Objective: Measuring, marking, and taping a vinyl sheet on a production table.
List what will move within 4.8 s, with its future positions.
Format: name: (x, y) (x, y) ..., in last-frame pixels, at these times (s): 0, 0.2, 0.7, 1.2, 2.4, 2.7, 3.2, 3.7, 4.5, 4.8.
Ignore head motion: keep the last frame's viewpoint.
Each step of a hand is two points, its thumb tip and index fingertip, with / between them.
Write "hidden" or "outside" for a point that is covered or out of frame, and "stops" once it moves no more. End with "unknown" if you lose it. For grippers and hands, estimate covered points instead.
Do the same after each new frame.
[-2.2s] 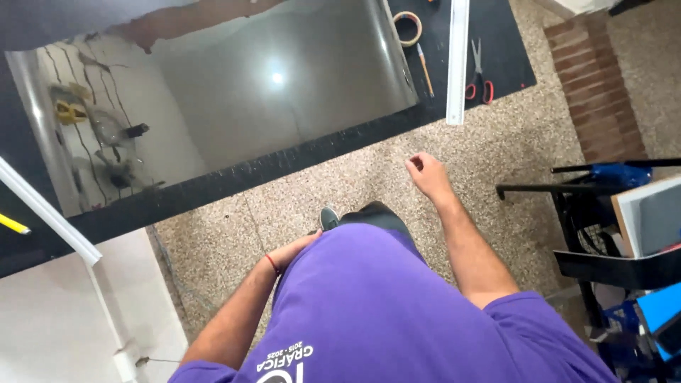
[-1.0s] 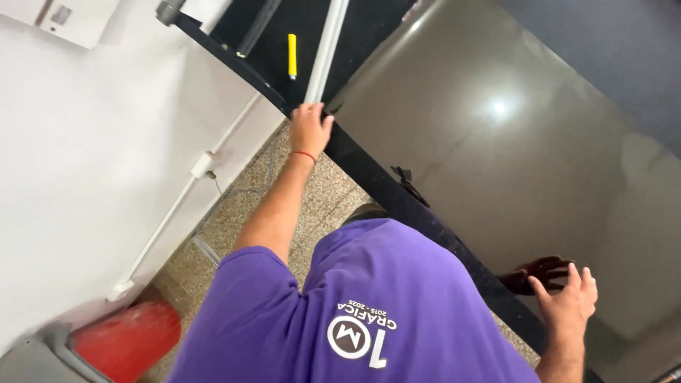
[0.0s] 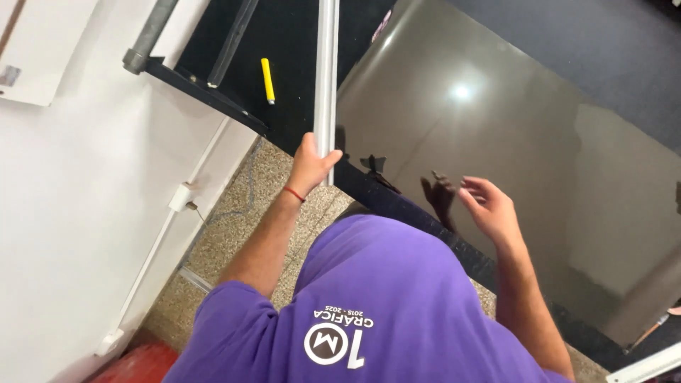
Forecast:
long aluminium straightedge: (328, 59) (393, 90) (470, 133) (464, 255) outside outside (583, 340) (466, 239) (433, 215) (425, 209)
left hand: (340, 154)/(321, 143) (423, 177)/(398, 164) (430, 231)/(430, 206) (393, 205)/(401, 188) (631, 329)/outside (495, 282)/(500, 272) (447, 257)/(448, 246) (405, 207)/(416, 204) (327, 157)/(342, 141) (325, 155)/(337, 140)
right hand: (460, 194)/(466, 178) (438, 150)/(428, 142) (501, 239)/(524, 229) (556, 337)/(577, 332) (542, 275)/(564, 269) (529, 269)/(554, 260) (514, 269)/(541, 261) (491, 267)/(509, 242) (487, 274)/(494, 253) (485, 270)/(492, 251)

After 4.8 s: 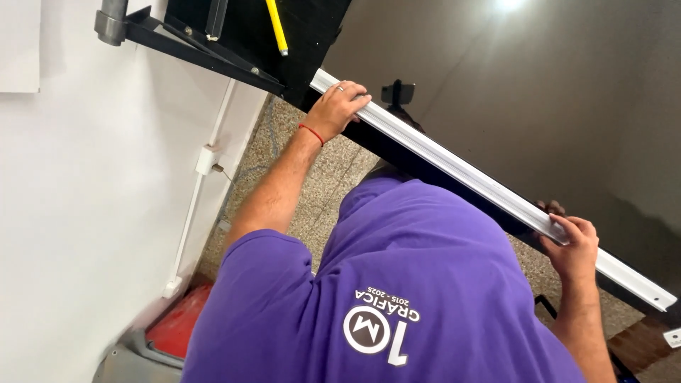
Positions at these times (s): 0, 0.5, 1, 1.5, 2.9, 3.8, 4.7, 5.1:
long aluminium straightedge: (479, 183) (467, 175) (465, 173) (466, 173) (578, 232) (580, 237) stops
small piece of masking tape: hidden hidden hidden hidden hidden hidden (659, 257) (642, 264)
left hand: (354, 116)/(368, 98) (351, 112)/(368, 98) (350, 114)/(368, 99) (352, 114)/(365, 98) (563, 231)/(575, 216) outside (647, 253)/(673, 249) (622, 263)/(654, 248)
right hand: (539, 236)/(551, 216) (538, 233)/(545, 211) (538, 231)/(544, 210) (537, 231)/(545, 209) outside outside outside (639, 271)/(646, 267)

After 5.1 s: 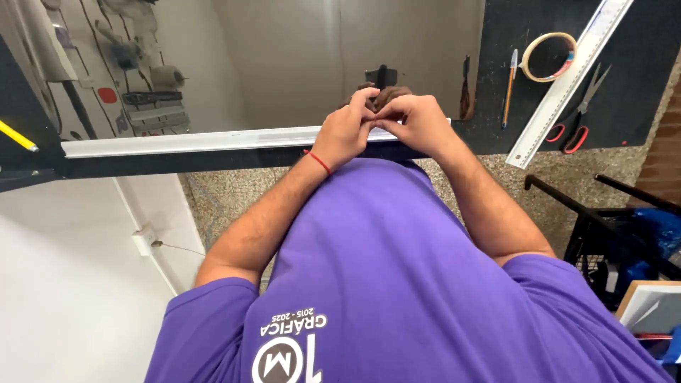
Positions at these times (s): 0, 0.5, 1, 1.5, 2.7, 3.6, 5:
long aluminium straightedge: (257, 138) (258, 136) (258, 136) (256, 136) (267, 138) (190, 139) (204, 141)
orange ballpoint pen: (510, 88) (510, 88) (510, 88) (510, 88) (419, 100) (393, 121) (402, 128)
left hand: (373, 124)/(376, 93) (351, 136)/(351, 141) (356, 131)/(355, 136) (353, 131)/(353, 136) (191, 118)/(188, 112) (132, 131)/(102, 121) (136, 135)/(105, 121)
right hand: (378, 123)/(376, 115) (377, 114)/(376, 108) (380, 116)/(379, 109) (379, 116)/(393, 99) (426, 105)/(435, 99) (402, 143)/(418, 108) (422, 137)/(422, 118)

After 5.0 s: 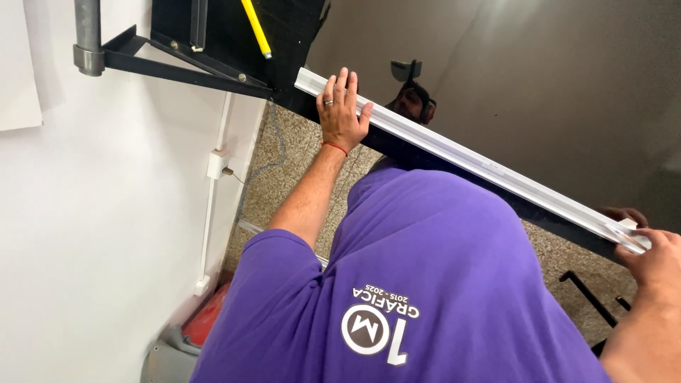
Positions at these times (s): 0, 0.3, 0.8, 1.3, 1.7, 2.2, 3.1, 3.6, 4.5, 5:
long aluminium straightedge: (484, 168) (486, 170) (480, 164) (480, 164) (477, 163) (480, 163) (478, 163) (478, 159) (528, 153) (534, 155)
orange ballpoint pen: (630, 238) (631, 240) (647, 240) outside outside outside outside outside (470, 304) (470, 333)
left hand: (371, 103)/(354, 73) (374, 103)/(354, 74) (378, 107)/(355, 75) (378, 102)/(358, 73) (377, 100)/(357, 71) (376, 99)/(356, 70) (375, 98)/(356, 70) (369, 95)/(355, 64) (444, 139)/(462, 117) unknown
right hand: (622, 246)/(632, 230) (623, 247)/(636, 231) (621, 244)/(647, 229) outside/(669, 221) (641, 228)/(655, 233) (643, 227)/(656, 233) (643, 229)/(656, 233) (651, 231)/(657, 237) (463, 303)/(460, 293) (463, 330)/(456, 326)

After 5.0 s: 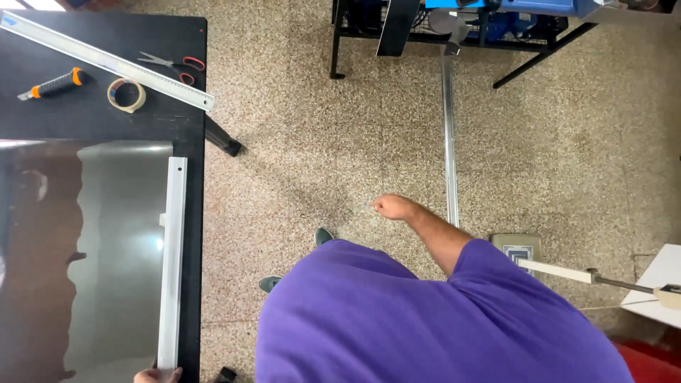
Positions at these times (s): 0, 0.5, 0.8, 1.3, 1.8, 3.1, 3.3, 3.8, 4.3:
long aluminium straightedge: (176, 277) (172, 276) (179, 302) (145, 319) (76, 294) (28, 338) (31, 340) (28, 346) (25, 346)
orange ballpoint pen: (372, 206) (367, 210) (337, 200) (169, 257) (85, 232) (56, 219) (51, 221) (43, 225) (43, 224)
right hand: (376, 211)/(380, 213) (374, 213)/(379, 217) (332, 208)/(333, 205) (162, 255)/(133, 249) (85, 235)/(56, 240) (70, 230)/(41, 230) (64, 231)/(37, 234) (60, 232)/(29, 235) (60, 230)/(27, 238)

